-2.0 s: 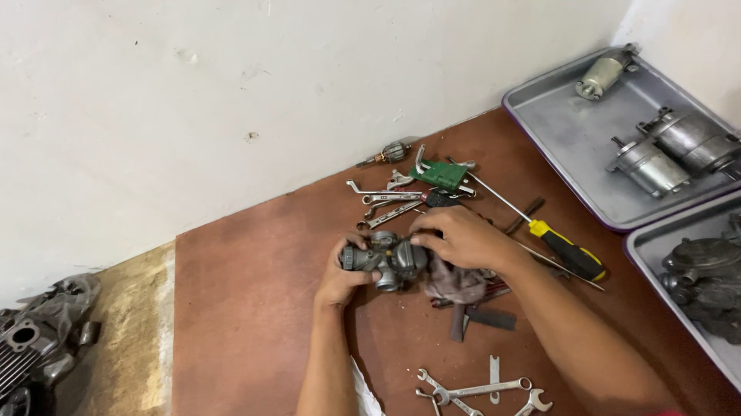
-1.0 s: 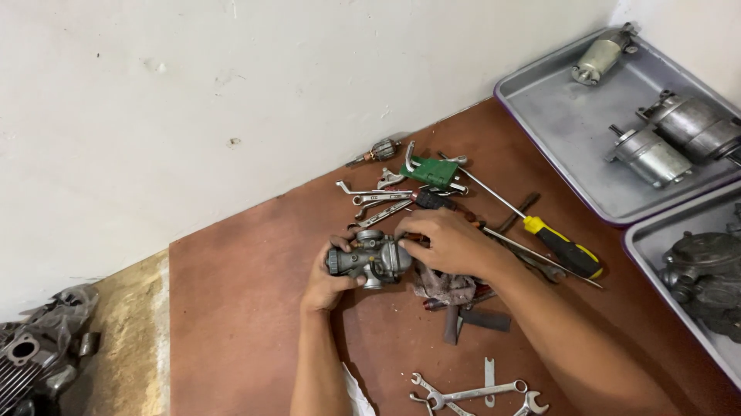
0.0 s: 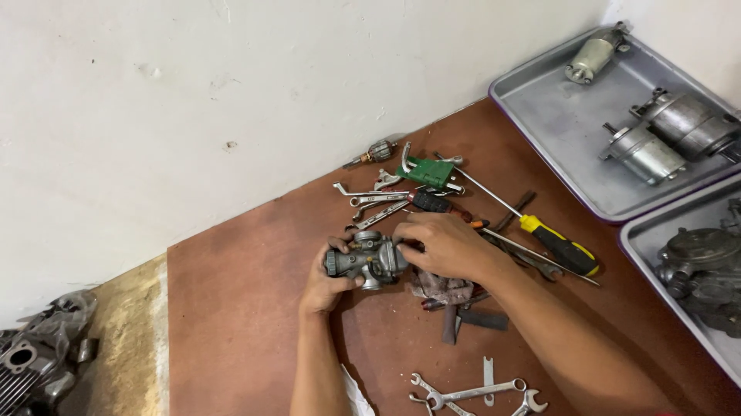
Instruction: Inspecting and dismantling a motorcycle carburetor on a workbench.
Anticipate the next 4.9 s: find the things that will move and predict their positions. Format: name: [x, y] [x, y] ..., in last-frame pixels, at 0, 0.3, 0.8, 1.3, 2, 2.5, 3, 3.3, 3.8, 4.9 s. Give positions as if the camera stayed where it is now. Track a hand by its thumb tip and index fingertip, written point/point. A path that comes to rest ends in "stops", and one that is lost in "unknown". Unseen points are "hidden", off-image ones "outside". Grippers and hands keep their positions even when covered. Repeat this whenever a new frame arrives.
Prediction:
left hand: [368, 282]/[344, 251] [368, 280]/[345, 249] [370, 269]/[347, 240] [359, 254]/[341, 234] [346, 235]/[344, 235] [362, 265]/[340, 219] [368, 258]/[348, 235] [355, 238]/[345, 239] stops
right hand: [406, 246]/[395, 234] [406, 250]/[391, 235] [411, 252]/[393, 226] [407, 239]/[396, 229] [403, 237]/[396, 236] [403, 234]/[395, 231] [406, 231]/[400, 229] [411, 230]/[407, 226] [405, 238]/[399, 228] [404, 237]/[396, 232]

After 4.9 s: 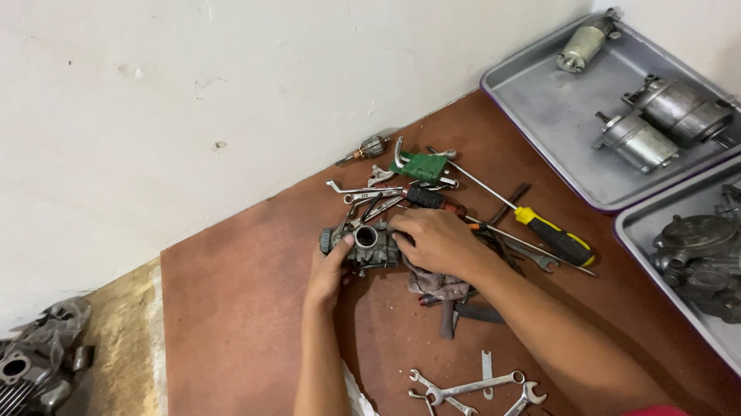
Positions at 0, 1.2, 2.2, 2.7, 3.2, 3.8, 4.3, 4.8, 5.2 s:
right hand: [398, 233]/[390, 229] [402, 233]/[394, 222] [399, 240]/[386, 226] [398, 243]/[385, 228] [398, 243]/[385, 228] [398, 245]/[383, 224] [399, 243]/[393, 231] [400, 246]/[386, 225] [392, 256]/[395, 229]

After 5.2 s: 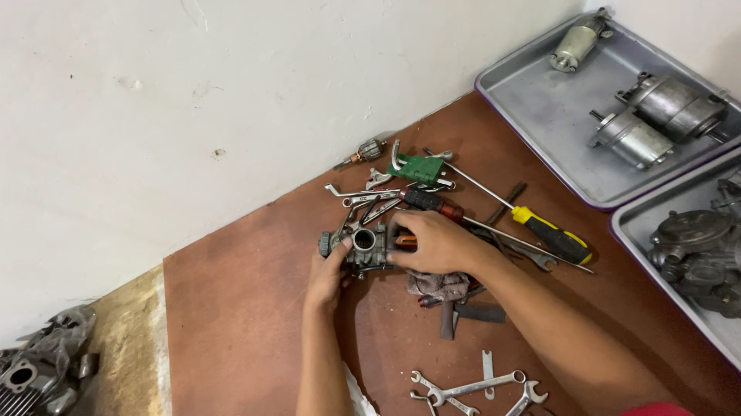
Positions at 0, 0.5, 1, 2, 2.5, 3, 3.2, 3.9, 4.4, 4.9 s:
left hand: [349, 237]/[342, 245] [336, 230]/[334, 239] [331, 245]/[345, 257] [345, 249]/[339, 257] [352, 250]/[346, 256] [346, 247]/[342, 260] stops
right hand: [390, 258]/[392, 231] [390, 264]/[389, 226] [397, 233]/[400, 226] [404, 260]/[393, 239] [407, 258]/[401, 242] [405, 248]/[400, 233] [415, 244]/[410, 225] [398, 245]/[394, 230] [400, 248]/[390, 227] [401, 250]/[388, 227]

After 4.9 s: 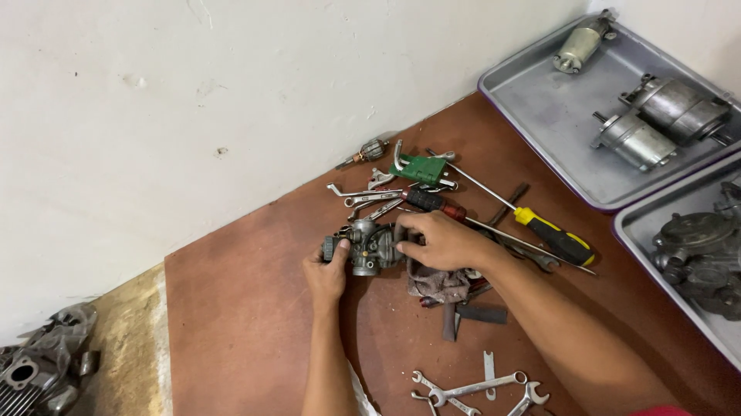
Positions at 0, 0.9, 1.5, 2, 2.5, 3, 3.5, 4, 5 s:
right hand: [403, 247]/[390, 225] [401, 250]/[391, 225] [401, 249]/[392, 221] [401, 253]/[390, 225] [402, 251]/[390, 224] [402, 253]/[387, 227] [403, 260]/[392, 240] [401, 259]/[390, 239] [403, 260]/[402, 247]

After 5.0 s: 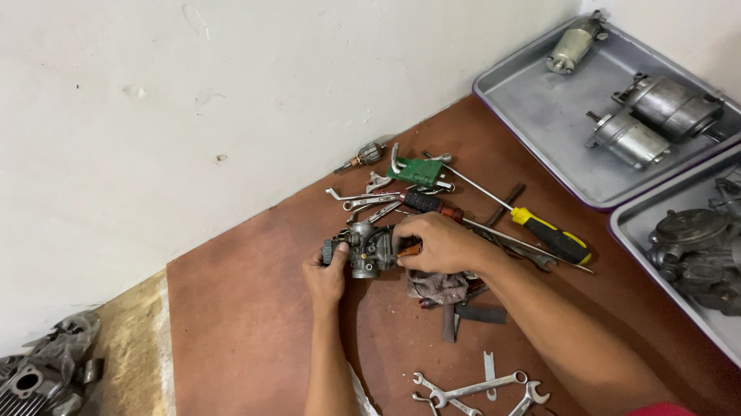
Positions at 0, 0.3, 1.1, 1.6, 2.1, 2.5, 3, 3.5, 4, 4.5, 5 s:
small orange and black screwdriver: [431, 244] [431, 244] [431, 243] [431, 242] [431, 243] [432, 244] [434, 237] [436, 237] [437, 236] [443, 231] [447, 221]
right hand: [400, 262]/[399, 249] [400, 264]/[394, 247] [398, 255]/[388, 234] [399, 255]/[388, 229] [400, 257]/[388, 234] [401, 262]/[387, 238] [400, 246]/[388, 229] [399, 248]/[388, 229] [401, 248]/[388, 229] [400, 247]/[398, 240] [403, 242]/[404, 240]

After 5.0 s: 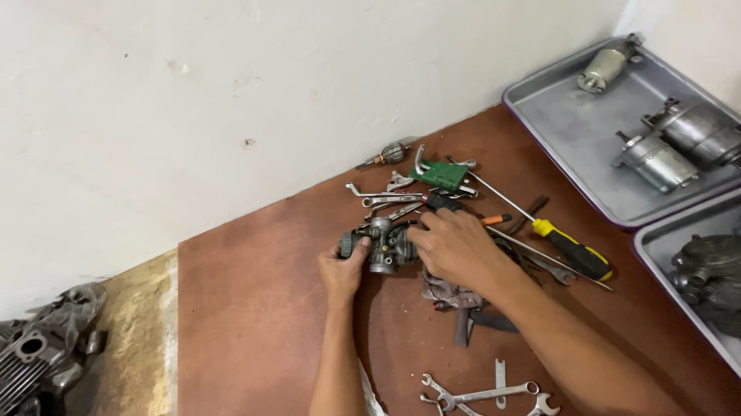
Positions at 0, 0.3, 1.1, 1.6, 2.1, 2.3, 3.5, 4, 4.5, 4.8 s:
small orange and black screwdriver: [469, 225] [466, 222] [467, 228] [466, 230] [448, 234] [449, 234] [454, 237] [458, 227] [452, 228] [448, 238]
right hand: [423, 242]/[423, 241] [421, 241]/[420, 242] [419, 246]/[418, 241] [421, 247]/[417, 241] [411, 247]/[410, 228] [415, 238]/[412, 228] [423, 247]/[430, 226] [429, 227]/[440, 213] [439, 215]/[435, 190] [455, 220]/[430, 204]

